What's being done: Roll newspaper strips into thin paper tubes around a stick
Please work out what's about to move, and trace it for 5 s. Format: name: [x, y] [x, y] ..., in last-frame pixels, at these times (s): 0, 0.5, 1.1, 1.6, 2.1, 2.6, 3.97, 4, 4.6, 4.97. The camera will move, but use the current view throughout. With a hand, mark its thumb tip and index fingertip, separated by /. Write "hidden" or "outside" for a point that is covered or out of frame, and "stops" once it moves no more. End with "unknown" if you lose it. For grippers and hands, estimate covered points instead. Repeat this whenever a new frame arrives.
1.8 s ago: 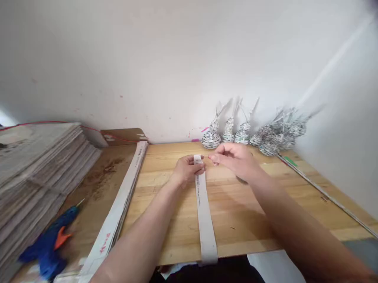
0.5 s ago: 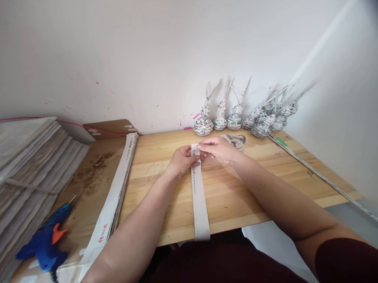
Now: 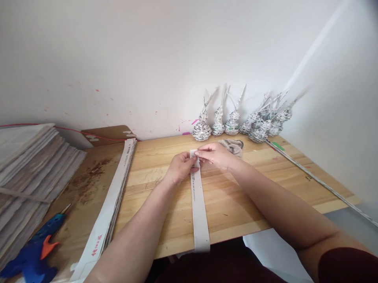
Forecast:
white printed newspaper strip: [198, 202] [198, 201] [198, 202] [198, 200] [195, 198] [204, 193] [202, 189] [201, 193] [192, 214] [196, 216]
left hand: [202, 155]/[200, 158] [200, 156]/[199, 159] [199, 152]/[198, 161] [198, 151]/[196, 158] [184, 142]/[192, 150] [195, 152]/[189, 153] [193, 147]/[192, 150] [193, 147]/[191, 150] [199, 154]/[196, 154] [196, 155]/[194, 153]

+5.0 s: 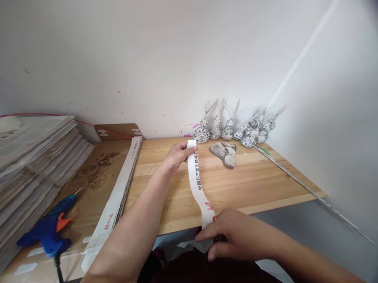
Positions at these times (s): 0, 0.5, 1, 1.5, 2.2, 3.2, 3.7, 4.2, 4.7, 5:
white printed newspaper strip: [198, 194] [192, 189] [197, 189] stops
left hand: [199, 149]/[197, 149] [199, 146]/[195, 151] [201, 152]/[198, 156] [200, 152]/[202, 153] [204, 149]/[203, 155] [205, 147]/[205, 154] [206, 152]/[203, 154] [204, 159]/[201, 158] [203, 152]/[201, 156] [205, 153]/[202, 158]
right hand: [215, 247]/[199, 236] [218, 194]/[205, 193] [214, 143]/[217, 148] [216, 142]/[218, 148] [202, 150]/[199, 155] stops

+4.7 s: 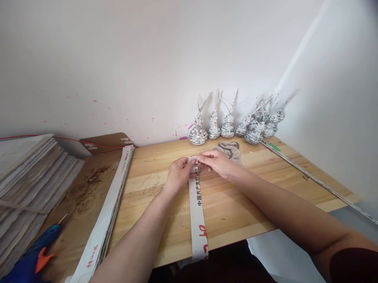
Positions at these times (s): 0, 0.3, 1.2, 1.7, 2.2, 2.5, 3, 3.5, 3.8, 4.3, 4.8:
right hand: [197, 157]/[194, 161] [196, 158]/[195, 161] [195, 160]/[197, 163] [196, 158]/[196, 162] [196, 157]/[197, 161] [195, 158]/[202, 162] [196, 156]/[196, 161] [196, 157]/[200, 161] [197, 154]/[203, 159] [202, 149]/[202, 157] [211, 147]/[217, 153]

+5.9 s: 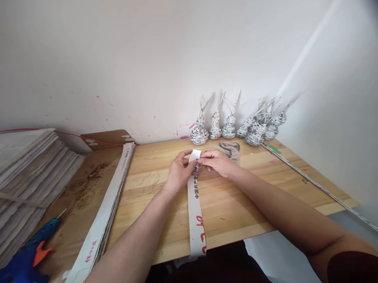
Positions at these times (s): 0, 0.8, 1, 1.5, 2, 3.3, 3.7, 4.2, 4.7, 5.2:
left hand: [199, 160]/[194, 152] [202, 165]/[198, 161] [200, 165]/[197, 167] [202, 167]/[199, 168] [203, 165]/[201, 168] [201, 161]/[200, 164] [200, 161]/[199, 165] [200, 161]/[196, 162] [198, 162]/[197, 162] [201, 160]/[193, 156]

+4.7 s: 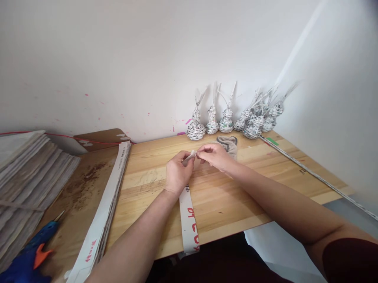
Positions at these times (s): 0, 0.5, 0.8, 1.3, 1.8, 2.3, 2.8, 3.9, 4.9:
white printed newspaper strip: [187, 204] [188, 202] [188, 202] [189, 201] [189, 202] [190, 202] [190, 203] [191, 204] [195, 203]
left hand: [195, 158]/[194, 157] [197, 156]/[190, 151] [197, 156]/[195, 154] [198, 157]/[197, 160] [200, 159]/[198, 162] [199, 157]/[199, 161] [198, 156]/[199, 161] [201, 159]/[199, 160] [203, 160]/[201, 161]

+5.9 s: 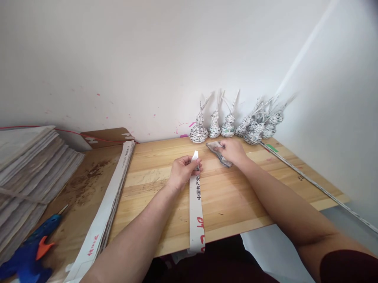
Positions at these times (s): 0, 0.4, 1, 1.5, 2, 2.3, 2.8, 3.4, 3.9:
beige and gray cloth: [220, 153] [220, 153] [225, 147] stops
left hand: [203, 159]/[200, 162] [202, 158]/[200, 162] [206, 163]/[203, 163] [208, 165]/[207, 165] [206, 161]/[208, 165] [206, 160]/[205, 164] [206, 161]/[204, 165] [205, 160]/[206, 165] [206, 162]/[206, 169]
right hand: [214, 148]/[222, 152] [218, 147]/[215, 148] [197, 156]/[194, 158] [198, 155]/[197, 158] [198, 155]/[199, 159] [198, 156]/[198, 159] [199, 156]/[197, 161] [197, 157]/[199, 159] [196, 157]/[201, 159]

